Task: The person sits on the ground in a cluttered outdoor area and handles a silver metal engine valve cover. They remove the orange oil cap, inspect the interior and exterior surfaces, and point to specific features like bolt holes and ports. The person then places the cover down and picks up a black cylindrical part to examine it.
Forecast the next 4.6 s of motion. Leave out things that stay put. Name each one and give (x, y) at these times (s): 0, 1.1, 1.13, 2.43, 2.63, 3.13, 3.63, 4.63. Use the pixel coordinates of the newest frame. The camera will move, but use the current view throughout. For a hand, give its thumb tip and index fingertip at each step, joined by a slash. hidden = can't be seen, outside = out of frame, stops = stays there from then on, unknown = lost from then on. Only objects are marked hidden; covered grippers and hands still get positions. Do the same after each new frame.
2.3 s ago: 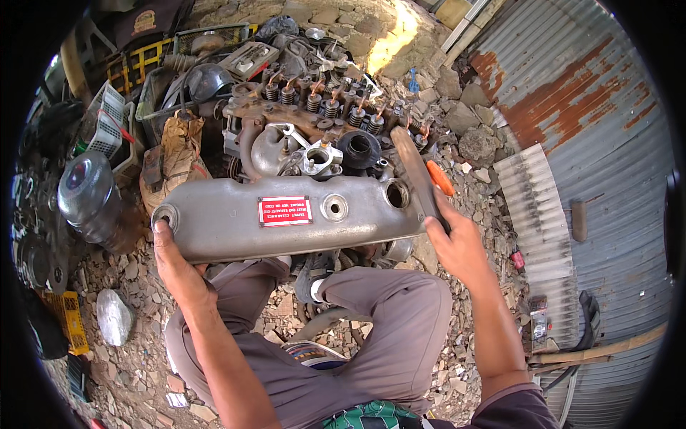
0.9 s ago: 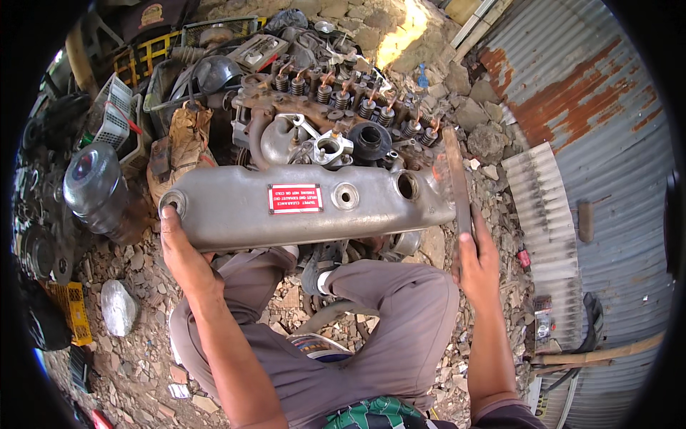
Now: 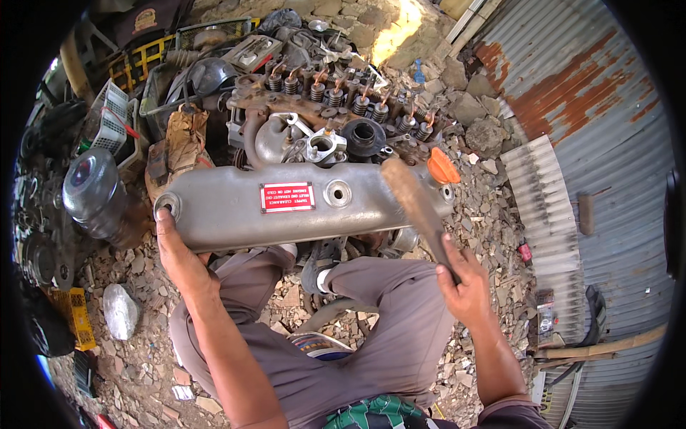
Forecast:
wooden-handled wire brush: (422, 214) (441, 196) (450, 195) (463, 204) (448, 216) (432, 177) (431, 172) (434, 202)
left hand: (157, 210)/(178, 201) (156, 210)/(175, 202) (158, 209)/(177, 202) (160, 209)/(180, 203) (157, 208)/(177, 203) (159, 207)/(178, 198) (158, 208)/(178, 203) (155, 216)/(165, 206)
right hand: (451, 258)/(457, 224) (472, 219)/(462, 189) (480, 219)/(472, 190) (486, 236)/(486, 208) (459, 263)/(462, 227) (432, 212)/(446, 177) (428, 205)/(442, 172) (434, 248)/(444, 205)

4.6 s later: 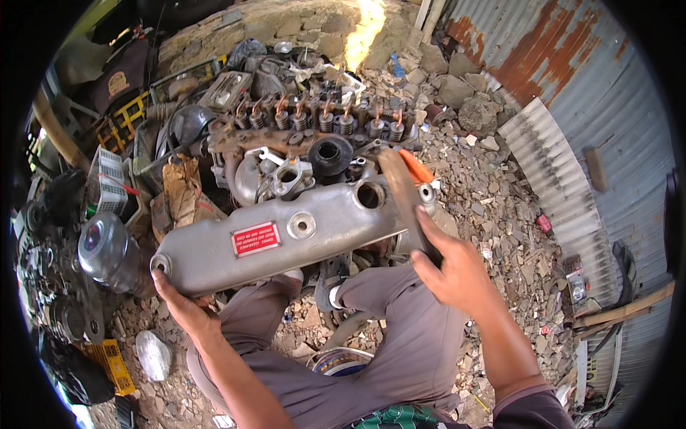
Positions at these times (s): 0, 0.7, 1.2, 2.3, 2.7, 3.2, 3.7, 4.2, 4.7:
wooden-handled wire brush: (408, 206) (427, 223) (390, 186) (342, 220) (346, 208) (354, 242) (371, 252) (403, 264) (363, 203)
left hand: (155, 271)/(165, 259) (157, 287)/(164, 263) (163, 289)/(170, 264) (165, 282)/(173, 259) (164, 282)/(171, 258) (165, 283)/(173, 260) (166, 282)/(177, 257) (169, 280)/(180, 258) (166, 281)/(175, 256)
right hand: (417, 254)/(421, 207) (450, 267)/(447, 226) (425, 222)/(410, 185) (323, 253)/(335, 204) (327, 231)/(341, 193) (354, 295)/(349, 241) (375, 296)/(384, 222) (412, 307)/(412, 247) (383, 260)/(380, 205)

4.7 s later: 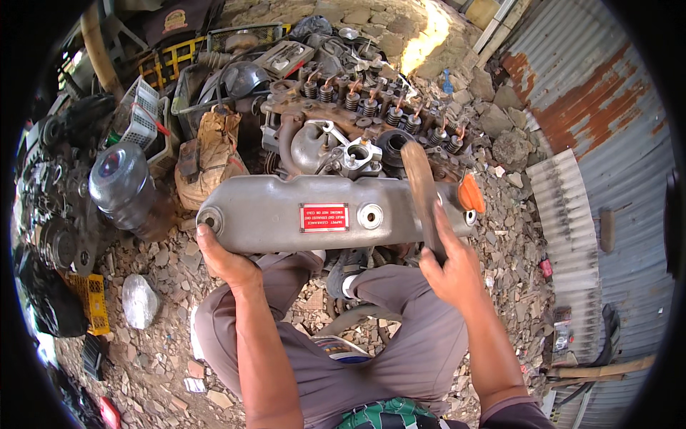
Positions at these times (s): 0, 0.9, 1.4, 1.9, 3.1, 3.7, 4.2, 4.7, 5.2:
silver valve cover with red label and orange cap: (341, 213) (343, 211) (347, 208) (344, 210) (348, 213) (345, 213) (387, 194) (388, 200) (388, 204)
wooden-handled wire brush: (426, 202) (447, 208) (458, 202) (442, 207) (471, 158) (492, 180) (544, 158) (542, 171) (532, 172)
left hand: (198, 227)/(212, 203) (198, 223)/(213, 204) (198, 222)/(214, 206) (198, 224)/(212, 207) (206, 236)/(216, 210) (205, 238)/(210, 206) (289, 288)/(245, 205) (292, 301)/(247, 218) (254, 220)/(261, 236)
right hand: (430, 258)/(440, 207) (450, 248)/(462, 206) (451, 237)/(465, 199) (445, 249)/(460, 209) (481, 187)/(487, 164) (475, 217)/(479, 205) (518, 179)/(522, 169) (512, 181)/(518, 169) (509, 192)/(517, 183)

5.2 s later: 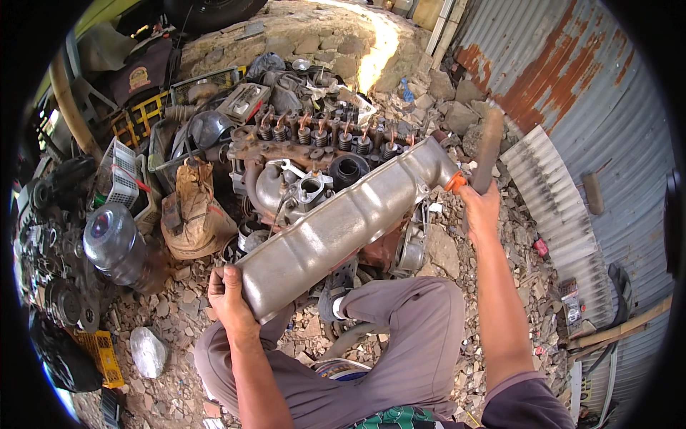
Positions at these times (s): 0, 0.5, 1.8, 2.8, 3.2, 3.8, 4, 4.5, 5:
wooden-handled wire brush: (486, 161) (431, 215) (435, 196) (433, 208) (425, 229) (439, 232) (469, 201) (444, 179) (441, 175)
right hand: (466, 187)/(474, 176) (417, 231)/(423, 230) (419, 212)/(418, 214) (414, 221)/(416, 222) (405, 243)/(414, 238) (430, 253)/(440, 244) (460, 225)/(466, 214) (451, 202)/(460, 177) (455, 202)/(458, 172)

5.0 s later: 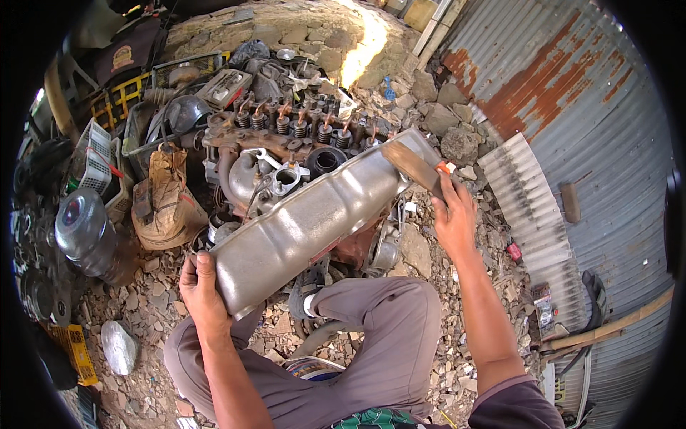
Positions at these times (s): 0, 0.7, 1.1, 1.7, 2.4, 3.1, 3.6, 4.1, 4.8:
silver valve cover with red label and orange cap: (320, 217) (325, 219) (328, 216) (323, 217) (326, 208) (332, 208) (330, 209) (324, 222) (320, 219)
wooden-handled wire brush: (423, 174) (430, 185) (436, 175) (425, 181) (395, 216) (403, 204) (413, 190) (436, 196) (445, 174)
left hand: (201, 250)/(213, 267) (209, 252)/(218, 268) (205, 251)/(214, 270) (202, 251)/(213, 267) (192, 252)/(205, 246) (196, 251)/(208, 251) (204, 248)/(214, 260) (217, 251)/(224, 268) (214, 247)/(225, 264)
right hand: (435, 202)/(441, 172) (434, 209)/(441, 183) (433, 201)/(448, 178) (425, 208)/(440, 188) (377, 232)/(394, 221) (381, 223)/(393, 208) (401, 215)/(413, 200) (443, 221)/(453, 193) (439, 200)/(458, 181)

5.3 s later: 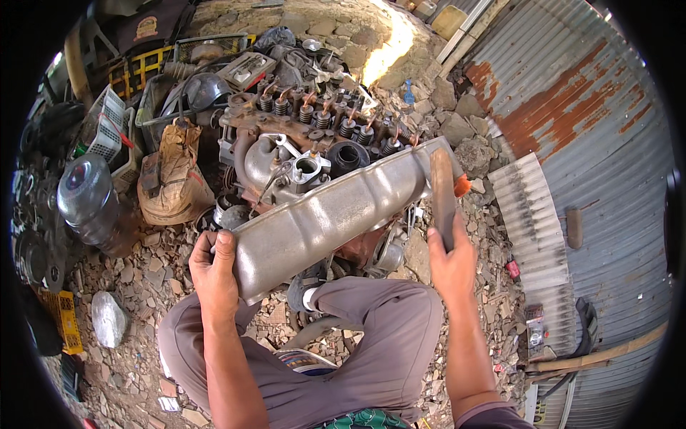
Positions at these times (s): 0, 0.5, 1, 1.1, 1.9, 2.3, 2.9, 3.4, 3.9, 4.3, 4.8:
silver valve cover with red label and orange cap: (340, 213) (338, 218) (339, 218) (339, 216) (356, 224) (363, 213) (290, 120) (276, 122) (279, 118) (279, 116) (261, 122)
wooden-handled wire brush: (444, 202) (441, 184) (446, 192) (444, 175) (464, 227) (495, 217) (455, 33) (370, 33) (385, 49) (439, 203) (443, 223)
left hand: (223, 229)/(229, 251) (224, 231)/(231, 251) (223, 229)/(230, 248) (221, 225)/(230, 244) (260, 244)/(247, 254) (232, 242)/(234, 248) (166, 189)/(189, 175) (193, 173)/(210, 164) (205, 171)/(217, 161) (204, 167)/(217, 159) (182, 184)/(198, 180)
right hand: (437, 231)/(457, 212) (445, 218)/(461, 193) (450, 221)/(460, 201) (446, 208)/(457, 187) (454, 222)/(453, 210) (492, 205)/(491, 191) (430, 25)/(430, 30) (361, 44)/(362, 45) (373, 63)/(373, 60) (424, 214)/(424, 194) (429, 228)/(426, 208)

